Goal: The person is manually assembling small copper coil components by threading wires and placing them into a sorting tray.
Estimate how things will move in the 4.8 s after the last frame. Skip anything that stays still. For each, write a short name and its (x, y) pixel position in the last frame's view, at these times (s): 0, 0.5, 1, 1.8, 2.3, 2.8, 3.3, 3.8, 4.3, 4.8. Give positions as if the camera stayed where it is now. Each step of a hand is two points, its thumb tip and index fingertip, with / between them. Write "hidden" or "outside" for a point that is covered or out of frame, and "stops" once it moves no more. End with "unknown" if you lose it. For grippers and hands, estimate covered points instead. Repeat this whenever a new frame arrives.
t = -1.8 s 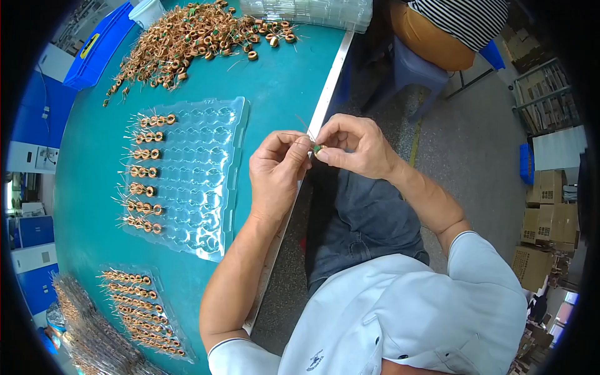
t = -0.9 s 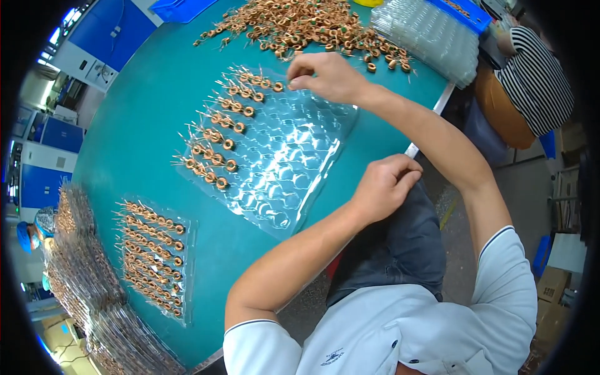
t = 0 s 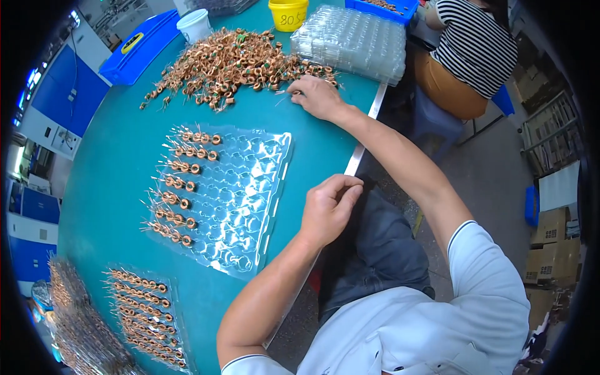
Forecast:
copper coil with green core: (296, 93) (347, 169) (357, 174) (399, 154) (384, 188) (382, 192) (382, 194) (372, 189) (380, 194) (381, 201)
left hand: (358, 186)/(358, 183) (339, 168)/(344, 169) (340, 173)/(344, 175) (346, 174)/(337, 155) (370, 195)/(374, 188) (372, 193)/(374, 190) (369, 196)/(366, 190) (366, 193)/(363, 182) (372, 200)/(367, 194) (372, 208)/(364, 206)
right hand: (290, 100)/(289, 92) (351, 168)/(345, 161) (354, 179)/(353, 168) (403, 146)/(391, 153) (386, 172)/(375, 191) (371, 203)/(373, 186) (376, 196)/(373, 191) (367, 201)/(365, 186) (376, 185)/(371, 175) (376, 192)/(378, 190)

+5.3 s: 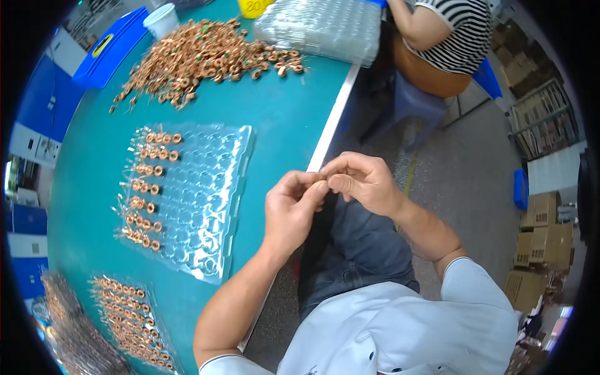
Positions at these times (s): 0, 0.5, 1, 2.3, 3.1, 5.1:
copper coil with green core: (327, 184) (198, 148) (169, 158) (169, 172) stops
copper coil with green core: hidden hidden hidden (328, 175) (339, 166) (343, 187)
left hand: (325, 182)/(322, 180) (325, 177)/(325, 170) (325, 183)/(325, 175) (307, 171)/(310, 165) (320, 175)/(310, 161) (327, 187)/(325, 181)
right hand: (331, 179)/(324, 175) (196, 136)/(203, 138) (172, 160)/(172, 154) (330, 179)/(319, 173) (338, 173)/(332, 159) (341, 189)/(338, 179)

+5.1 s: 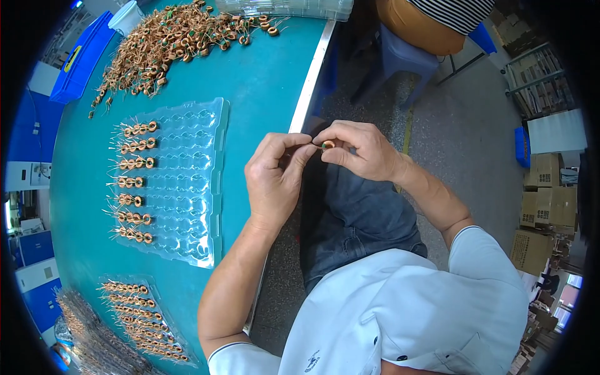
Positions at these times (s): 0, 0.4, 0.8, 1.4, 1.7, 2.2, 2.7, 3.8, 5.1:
copper coil with green core: (327, 146) (328, 159) (332, 137) (320, 164) (325, 172) (308, 181) (285, 154) (303, 159) (152, 181)
left hand: (309, 148)/(305, 142) (308, 152)/(303, 153) (328, 156)/(307, 134) (334, 169)/(329, 151) (339, 175)/(332, 166) (319, 176)/(315, 168) (294, 151)/(286, 136) (295, 146)/(294, 151) (348, 186)/(346, 179)
right hand: (325, 148)/(321, 139) (324, 170)/(327, 154) (328, 142)/(329, 129) (329, 155)/(321, 139) (330, 158)/(335, 149) (319, 128)/(321, 126) (300, 159)/(295, 138) (313, 166)/(310, 154) (191, 99)/(189, 90)

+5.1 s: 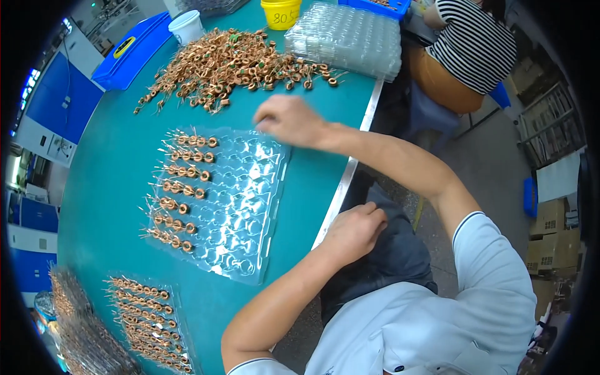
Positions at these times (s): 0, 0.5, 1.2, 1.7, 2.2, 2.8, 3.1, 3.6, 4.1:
copper coil with green core: (333, 82) (320, 74) (395, 193) (401, 208) (394, 208) (401, 214) (401, 208) (400, 216) (406, 206)
left hand: (382, 227)/(381, 222) (384, 226)/(382, 222) (381, 204)/(380, 194) (376, 214)/(383, 210) (380, 220)/(378, 204) (382, 223)/(387, 213) (388, 224)/(390, 210) (386, 220)/(389, 212) (390, 215)/(377, 191)
right hand: (258, 129)/(257, 120) (318, 76)/(321, 73) (391, 194)/(386, 190) (398, 210)/(393, 206) (395, 208)/(388, 203) (400, 215)/(394, 212) (400, 209)/(394, 206) (392, 227)/(392, 213) (396, 218)/(401, 205)

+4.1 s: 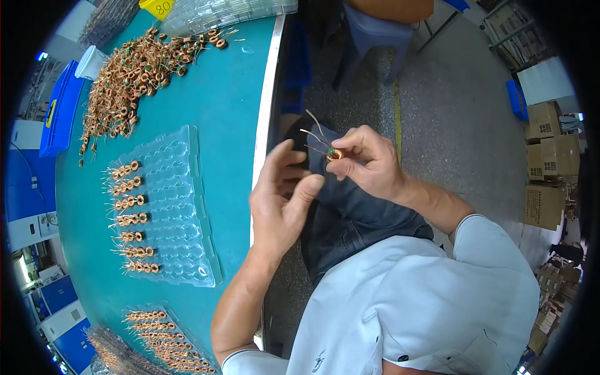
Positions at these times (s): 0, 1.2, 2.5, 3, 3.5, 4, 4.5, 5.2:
copper coil with green core: (335, 155) (300, 173) (302, 173) (304, 171) (215, 139) (139, 229) (145, 232) (145, 232)
copper coil with green core: (221, 44) (221, 44) (221, 44) (221, 44) (221, 44) (221, 44) (221, 44) (247, 17)
left hand: (317, 173)/(294, 147) (305, 173)/(306, 173) (292, 165)/(293, 166) (291, 165)/(292, 163) (320, 177)/(319, 170) (331, 179)/(329, 175) (330, 183)/(329, 180) (330, 175)/(328, 163)
right hand: (330, 172)/(334, 153) (308, 148)/(307, 143) (303, 180)/(305, 165) (308, 176)/(307, 168) (222, 139)/(214, 132) (143, 228)/(139, 225) (162, 141)/(160, 133) (244, 17)/(252, 12)

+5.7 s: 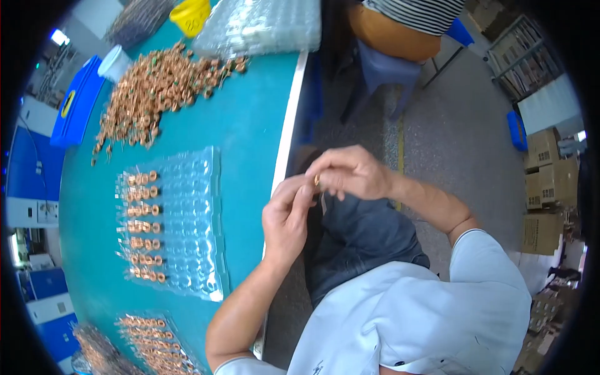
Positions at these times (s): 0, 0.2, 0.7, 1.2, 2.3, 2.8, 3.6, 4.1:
copper coil with green core: (317, 181) (327, 188) (337, 168) (334, 186) (333, 190) (337, 193) (344, 190) (340, 166)
left hand: (307, 187)/(316, 182) (312, 193)/(314, 190) (314, 189)/(308, 180) (322, 193)/(320, 194) (322, 196)/(320, 190) (325, 197)/(326, 193) (332, 190)/(328, 189) (339, 196)/(318, 173)
right hand: (323, 177)/(311, 178) (328, 195)/(324, 181) (333, 181)/(330, 159) (332, 198)/(331, 178) (337, 179)/(326, 183) (333, 203)/(331, 189) (347, 189)/(348, 184) (352, 153)/(347, 143)

